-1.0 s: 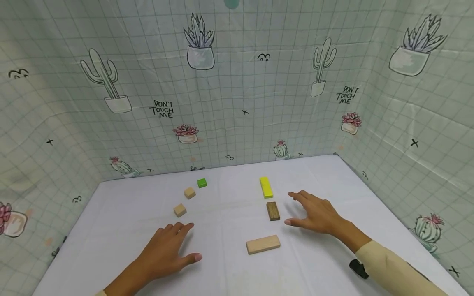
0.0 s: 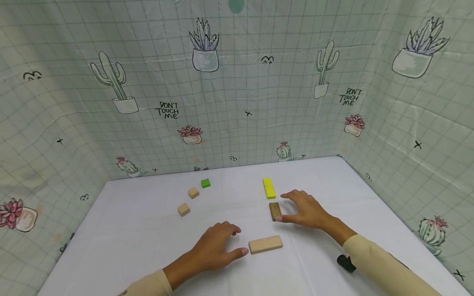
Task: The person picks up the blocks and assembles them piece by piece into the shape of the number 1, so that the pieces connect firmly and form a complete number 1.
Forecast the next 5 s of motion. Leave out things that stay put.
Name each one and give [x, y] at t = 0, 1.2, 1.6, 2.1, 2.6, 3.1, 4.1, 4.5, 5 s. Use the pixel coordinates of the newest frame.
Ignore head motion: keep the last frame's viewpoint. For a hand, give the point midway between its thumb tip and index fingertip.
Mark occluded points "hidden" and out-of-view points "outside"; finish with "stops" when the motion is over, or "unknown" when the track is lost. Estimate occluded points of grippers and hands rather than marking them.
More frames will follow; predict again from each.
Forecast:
long light wooden block: [266, 244] [266, 244] [266, 244] [266, 244] [266, 245] [266, 244] [261, 245] [257, 245] [254, 246]
left hand: [246, 239] [257, 248] [257, 250] [257, 250] [258, 248] [257, 247] [251, 248] [247, 248] [243, 248]

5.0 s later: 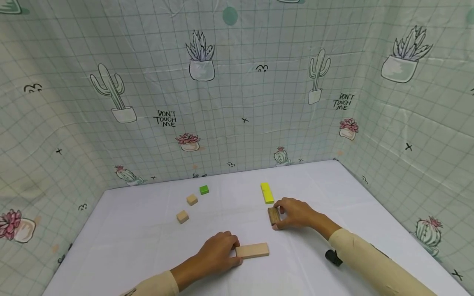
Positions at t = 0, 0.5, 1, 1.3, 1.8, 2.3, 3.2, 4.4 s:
long light wooden block: [253, 251] [250, 251] [245, 252] [243, 252] [238, 250] [228, 250] [225, 251] [224, 252]
left hand: [242, 253] [239, 254] [236, 255] [234, 254] [228, 253] [219, 253] [216, 255] [215, 255]

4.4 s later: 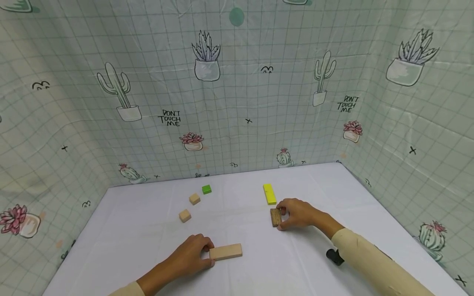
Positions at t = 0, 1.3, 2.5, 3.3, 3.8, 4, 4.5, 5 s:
dark brown wooden block: [276, 217] [273, 216] [264, 214] [260, 213] [257, 214] [255, 214] [250, 217] [248, 218]
right hand: [279, 217] [276, 216] [267, 214] [264, 214] [260, 215] [258, 215] [254, 217] [252, 219]

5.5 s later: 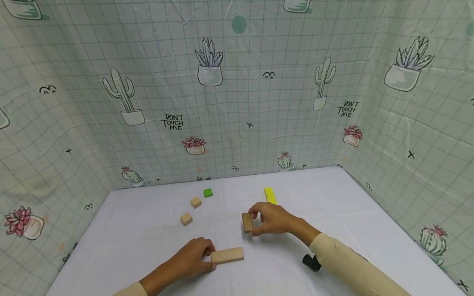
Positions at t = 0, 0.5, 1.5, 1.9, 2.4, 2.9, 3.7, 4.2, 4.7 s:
dark brown wooden block: [247, 222] [245, 222] [240, 227] [237, 229] [233, 232] [231, 235] [227, 238] stops
right hand: [251, 223] [249, 223] [244, 227] [241, 229] [238, 232] [235, 234] [231, 237] stops

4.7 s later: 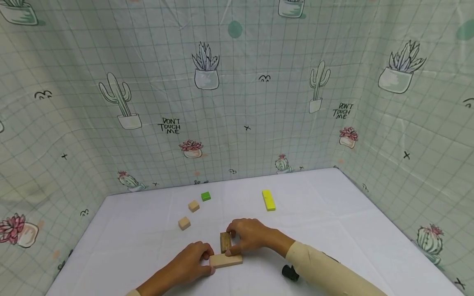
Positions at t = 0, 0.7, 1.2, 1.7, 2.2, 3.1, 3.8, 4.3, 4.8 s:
right hand: [229, 241] [229, 241] [229, 241] [229, 241] [230, 241] [229, 240] [234, 231] [249, 215] [263, 202]

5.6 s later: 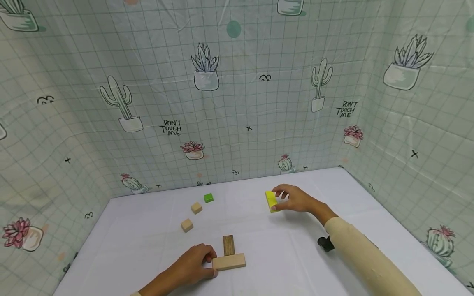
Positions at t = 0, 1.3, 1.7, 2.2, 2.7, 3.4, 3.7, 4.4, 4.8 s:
long yellow block: [272, 201] [272, 201] [272, 200] [272, 201] [272, 201] [271, 202] [270, 203] [264, 202] [263, 203]

